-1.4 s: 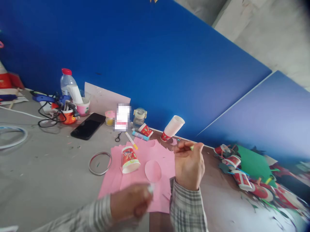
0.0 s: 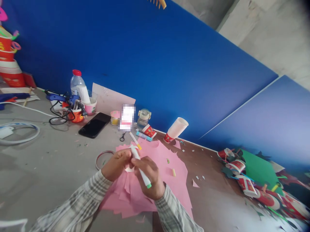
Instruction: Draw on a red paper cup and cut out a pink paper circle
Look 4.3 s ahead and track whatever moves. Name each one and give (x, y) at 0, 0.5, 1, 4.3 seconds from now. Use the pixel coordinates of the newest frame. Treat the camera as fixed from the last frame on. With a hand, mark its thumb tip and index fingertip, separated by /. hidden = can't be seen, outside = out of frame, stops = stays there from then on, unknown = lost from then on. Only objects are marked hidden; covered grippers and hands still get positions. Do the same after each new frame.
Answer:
white marker with green end: (141, 167) (153, 161) (155, 175) hidden
red paper cup: (130, 164) (134, 159) (137, 155) (137, 157)
left hand: (128, 151)/(137, 154) (134, 172)/(132, 147) (139, 167)/(136, 143) (142, 168)/(137, 144)
right hand: (137, 171)/(132, 160) (150, 162)/(148, 154) (153, 172)/(148, 168) unknown

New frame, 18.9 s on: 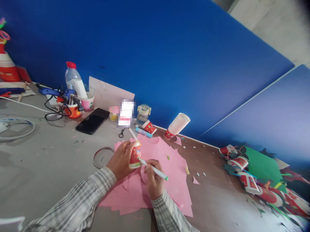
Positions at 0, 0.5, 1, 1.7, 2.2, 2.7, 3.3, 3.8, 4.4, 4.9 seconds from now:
white marker with green end: (154, 169) (154, 170) (154, 169) (154, 170) (155, 168) (155, 168) (155, 168) (155, 168) (155, 168) (162, 166)
right hand: (149, 165)/(145, 164) (149, 165)/(145, 165) (149, 165)/(145, 165) (149, 165)/(145, 164) (151, 163)/(148, 162) (150, 163)/(147, 162) (150, 163)/(147, 163) (151, 163)/(147, 163) (151, 163)/(147, 163) (161, 163)/(158, 153)

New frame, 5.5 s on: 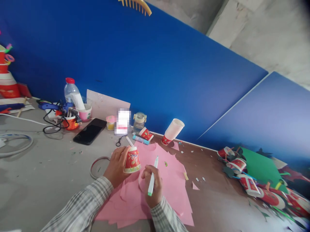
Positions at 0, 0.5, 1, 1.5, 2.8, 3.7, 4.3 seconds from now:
right hand: (147, 173)/(145, 168) (147, 177)/(148, 167) (153, 183)/(147, 167) (150, 173)/(144, 170) (147, 172)/(143, 172) stops

